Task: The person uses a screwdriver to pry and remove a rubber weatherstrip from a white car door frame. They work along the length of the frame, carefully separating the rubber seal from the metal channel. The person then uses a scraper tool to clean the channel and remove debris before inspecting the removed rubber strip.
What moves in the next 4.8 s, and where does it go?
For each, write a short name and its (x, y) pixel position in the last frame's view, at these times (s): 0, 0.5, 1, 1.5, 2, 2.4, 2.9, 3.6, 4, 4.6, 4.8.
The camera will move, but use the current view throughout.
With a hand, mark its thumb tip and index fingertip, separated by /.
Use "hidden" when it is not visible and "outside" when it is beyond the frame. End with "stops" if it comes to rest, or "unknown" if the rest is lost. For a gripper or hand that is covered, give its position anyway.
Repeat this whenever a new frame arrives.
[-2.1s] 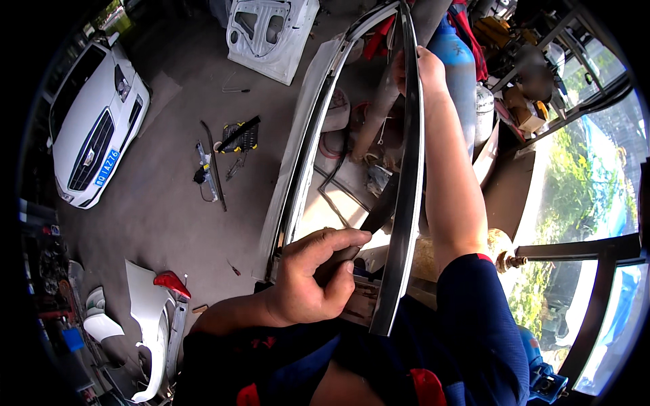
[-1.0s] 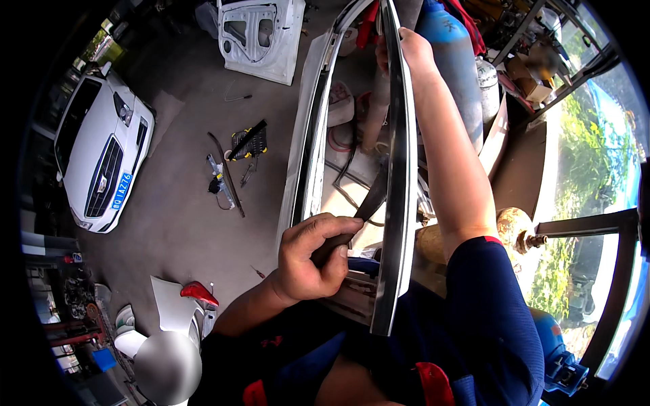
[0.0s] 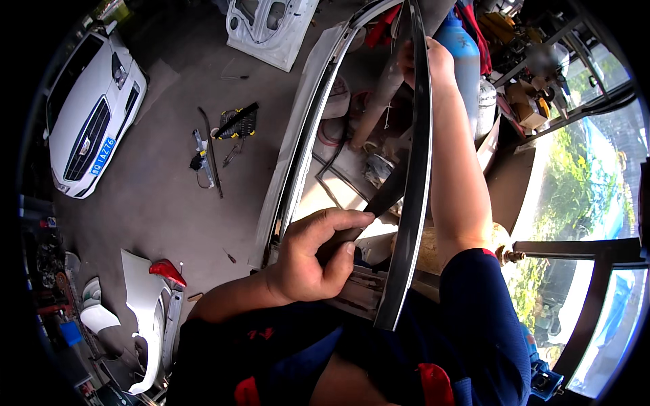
scraper with dark wooden handle: (368, 214) (363, 194) (359, 197) (369, 221) (340, 200) (322, 198) (351, 199) (390, 203) (389, 199) (387, 228) (386, 214)
left hand: (346, 244)/(364, 218) (338, 212)/(357, 193) (336, 214)/(357, 198) (348, 247)/(363, 219) (323, 224)/(335, 195) (313, 211)/(317, 176) (334, 238)/(346, 195) (350, 251)/(367, 231) (362, 232)/(380, 221) (349, 241)/(373, 245) (363, 225)/(376, 237)
right hand: (418, 39)/(412, 39) (414, 38)/(411, 39) (418, 40)/(413, 41) (419, 41)/(414, 43) (423, 35)/(402, 31) (405, 30)/(386, 29) (421, 32)/(403, 30) (367, 296)/(361, 298) (330, 285)/(327, 288) (306, 336)/(307, 331) (280, 278)/(321, 279)

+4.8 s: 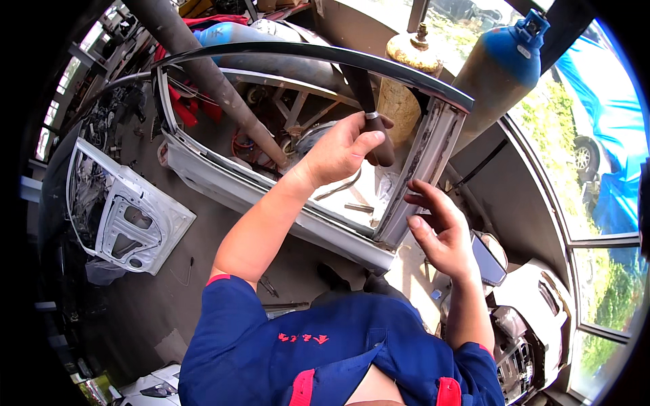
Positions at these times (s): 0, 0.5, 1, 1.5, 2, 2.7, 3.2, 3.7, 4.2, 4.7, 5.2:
scraper with dark wooden handle: (372, 115) (350, 116) (394, 115) (404, 113) (396, 118) (396, 115) (399, 111) (389, 114) (390, 109) (396, 104) (380, 105)
left hand: (378, 134)/(388, 129) (351, 131)/(359, 123) (258, 22)/(254, 46) (266, 32)/(256, 47) (273, 28)/(268, 40) (267, 29)/(264, 42) (269, 32)/(264, 43) (269, 30)/(268, 41) (268, 29)/(266, 41) stops
right hand: (413, 217)/(418, 182) (353, 167)/(376, 125) (402, 137)/(407, 118) (412, 125)/(412, 114) (398, 130)/(402, 117) (396, 127)/(400, 115) (402, 120)/(404, 110) (388, 125)/(392, 112) (391, 116)/(397, 104) (390, 111)/(395, 99) (384, 111)/(387, 97)

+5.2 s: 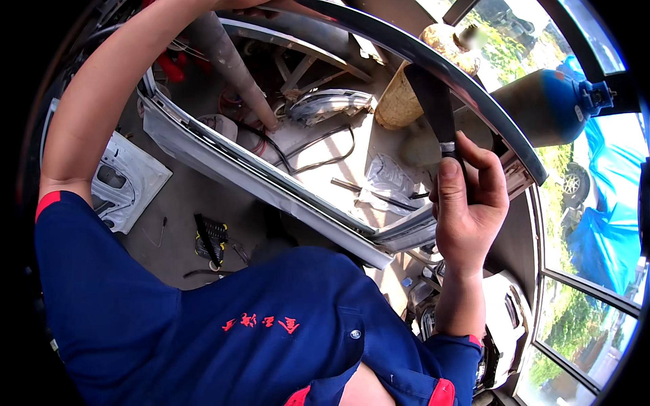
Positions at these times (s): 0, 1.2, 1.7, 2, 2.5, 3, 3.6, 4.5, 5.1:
scraper with dark wooden handle: (448, 147) (457, 139) (442, 136) (442, 132) (460, 126) (440, 126) (441, 124) (449, 118) (439, 110)
right hand: (452, 160)/(457, 138) (459, 149)/(462, 128) (442, 148)/(449, 125) (447, 141)/(452, 120) (468, 130)/(469, 106) (440, 137)/(445, 114) (442, 133)/(444, 111) (454, 124)/(455, 101) (441, 119)/(441, 98)

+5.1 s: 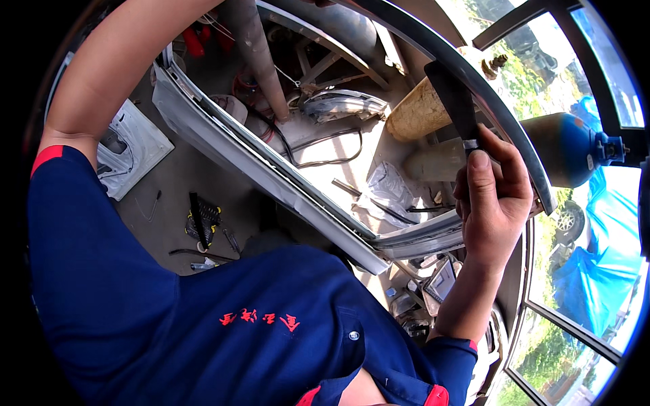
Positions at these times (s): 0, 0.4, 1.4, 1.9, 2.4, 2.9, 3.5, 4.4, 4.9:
scraper with dark wooden handle: (470, 144) (456, 142) (466, 129) (443, 131) (460, 128) (444, 132) (461, 176) (533, 216) (533, 216)
left hand: outside outside outside/(318, 2) outside/(335, 8) outside/(334, 6) outside/(333, 8) outside/(321, 7) outside outside
right hand: (471, 155)/(473, 131) (455, 156)/(458, 133) (446, 140)/(446, 119) (445, 145)/(449, 126) (458, 138)/(457, 120) (443, 145)/(446, 125) (451, 182)/(455, 159) (380, 241)/(377, 233) (382, 239)/(373, 246)

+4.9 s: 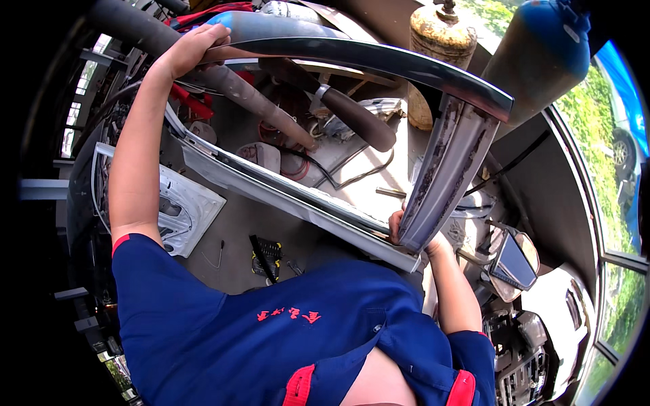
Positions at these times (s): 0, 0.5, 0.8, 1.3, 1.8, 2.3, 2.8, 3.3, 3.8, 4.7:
scraper with dark wooden handle: (322, 91) (322, 91) (322, 91) (322, 91) (322, 91) (322, 91) (322, 91) (433, 94) (437, 90) (420, 98)
left hand: (223, 28)/(221, 48) (267, 19)/(256, 44) (290, 6)/(283, 31) (311, 2)/(306, 30) (298, 8)/(291, 35) (303, 2)/(291, 31) outside/(281, 24) outside/(304, 32) outside/(301, 35) outside/(304, 30)
right hand: (398, 221)/(393, 231) (434, 186)/(434, 228) (452, 170)/(454, 212) (571, 233)/(554, 214) (530, 183)/(496, 160) (520, 185)/(528, 164) (448, 147)/(480, 99) (440, 104)/(436, 79) (435, 93)/(435, 75) (415, 100)/(419, 77)

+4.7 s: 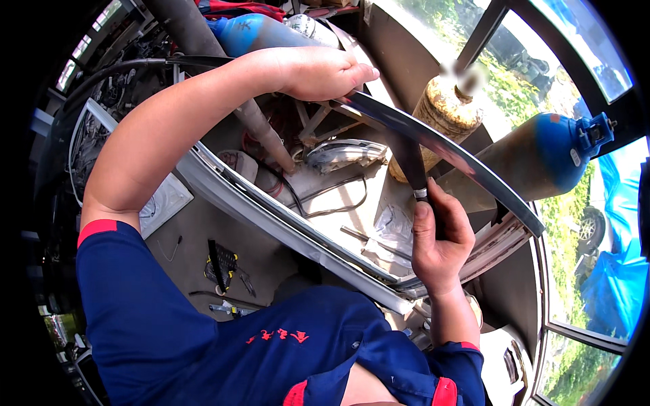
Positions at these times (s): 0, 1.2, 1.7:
scraper with dark wooden handle: (420, 193) (426, 182) (429, 173)
left hand: (382, 73)/(341, 93) (375, 69)/(345, 88) (378, 67)/(352, 84)
right hand: (419, 207)/(429, 185) (435, 191)/(441, 167) (437, 185)/(441, 162)

